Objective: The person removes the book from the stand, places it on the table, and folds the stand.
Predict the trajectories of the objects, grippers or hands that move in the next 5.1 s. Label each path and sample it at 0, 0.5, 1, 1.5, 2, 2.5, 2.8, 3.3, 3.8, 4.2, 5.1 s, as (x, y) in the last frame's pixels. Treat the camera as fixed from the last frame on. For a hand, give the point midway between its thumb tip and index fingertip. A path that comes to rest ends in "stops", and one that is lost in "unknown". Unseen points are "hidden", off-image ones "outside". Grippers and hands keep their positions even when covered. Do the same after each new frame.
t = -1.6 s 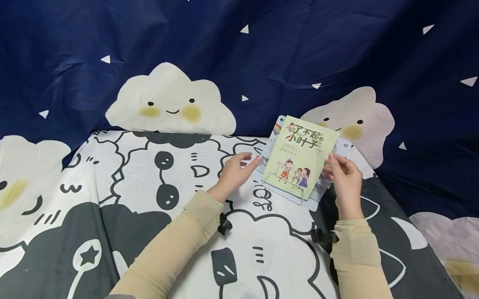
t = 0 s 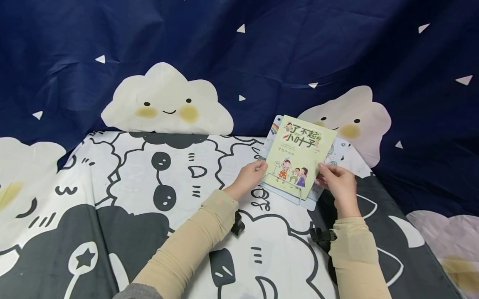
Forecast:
light green children's book: (299, 155) (299, 156) (299, 151) (298, 147) (299, 147) (299, 143) (302, 140) (299, 141) (291, 145) (282, 148) (263, 155)
left hand: (271, 161) (273, 162) (272, 159) (271, 157) (271, 157) (270, 153) (269, 150) (267, 150) (261, 152) (254, 153) (238, 161)
right hand: (325, 165) (321, 169) (320, 168) (322, 162) (320, 163) (320, 160) (321, 158) (319, 157) (315, 158) (309, 159) (294, 163)

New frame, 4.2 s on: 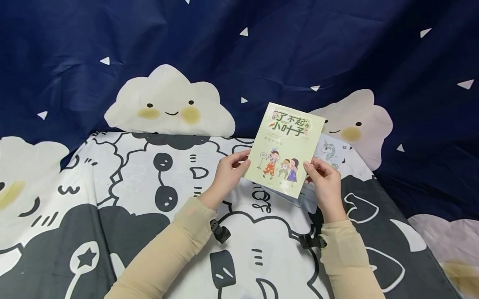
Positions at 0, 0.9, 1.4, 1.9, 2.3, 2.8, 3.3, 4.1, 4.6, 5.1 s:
light green children's book: (284, 149) (264, 157) (253, 162) (239, 169) (228, 173) (212, 173) (194, 170) (168, 163) (159, 161) (163, 165)
left hand: (255, 155) (240, 163) (229, 168) (217, 172) (206, 175) (191, 175) (173, 170) (145, 164) (137, 169) (144, 174)
right hand: (310, 161) (296, 165) (286, 169) (273, 175) (261, 179) (245, 180) (224, 177) (195, 171) (186, 167) (189, 171)

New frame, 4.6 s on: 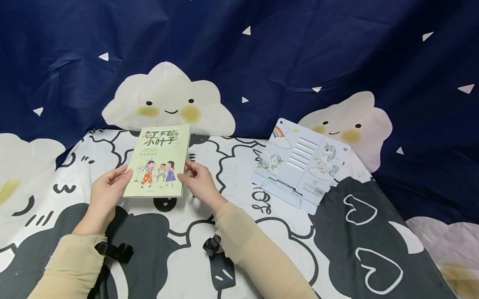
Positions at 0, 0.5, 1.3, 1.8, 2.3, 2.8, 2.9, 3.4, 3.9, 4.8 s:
light green children's book: (158, 160) (163, 165) (166, 167) (165, 172) (165, 176) stops
left hand: (135, 168) (143, 173) (147, 177) (147, 180) (146, 183) (146, 185) (146, 185) (144, 177) (150, 169) (173, 158)
right hand: (186, 167) (189, 171) (191, 176) (192, 179) (191, 183) (191, 186) (192, 186) (201, 177) (214, 167) (239, 165)

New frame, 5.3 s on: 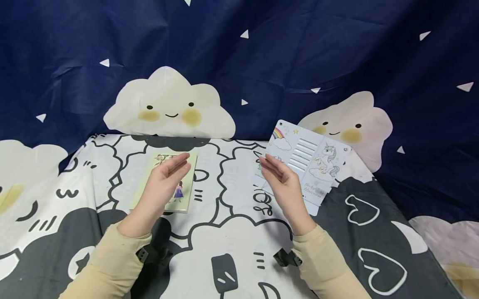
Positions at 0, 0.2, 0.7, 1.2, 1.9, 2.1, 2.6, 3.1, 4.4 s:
left hand: (194, 160) (201, 160) (219, 163) (237, 169) (260, 174) (266, 173) (270, 171) (272, 175) (271, 177)
right hand: (269, 162) (281, 159) (303, 155) (323, 152) (351, 151) (355, 152) (365, 156) (354, 164) (338, 171)

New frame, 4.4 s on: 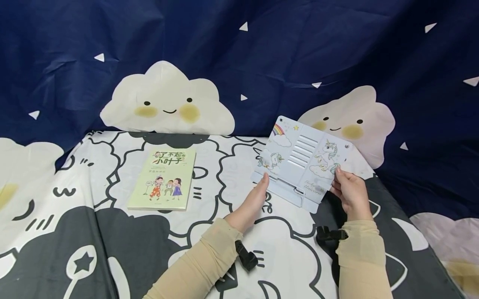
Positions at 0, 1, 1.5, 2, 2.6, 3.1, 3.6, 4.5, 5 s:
left hand: (271, 174) (266, 172) (263, 170) (262, 168) (266, 172) (274, 178) (274, 177) (275, 171) (275, 168)
right hand: (339, 168) (334, 176) (331, 180) (328, 184) (328, 182) (326, 181) (322, 187) (320, 188) (318, 188)

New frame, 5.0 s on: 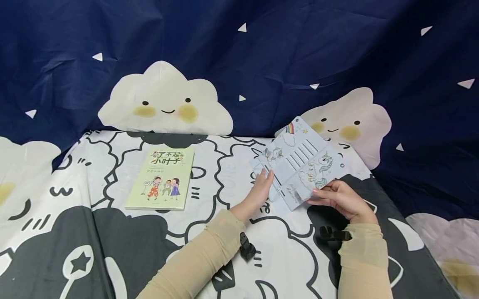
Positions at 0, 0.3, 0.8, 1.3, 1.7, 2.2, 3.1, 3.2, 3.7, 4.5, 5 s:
pale blue unicorn book stand: (298, 162) (299, 162) (298, 161) (297, 161) (296, 161) (292, 159) (284, 158) (283, 158) (279, 159) stops
left hand: (273, 168) (272, 167) (271, 166) (268, 169) (267, 167) (271, 164) (285, 166) stops
right hand: (315, 189) (314, 188) (313, 188) (313, 187) (312, 188) (308, 188) (300, 188) (299, 188) (300, 194) (297, 187) (316, 165)

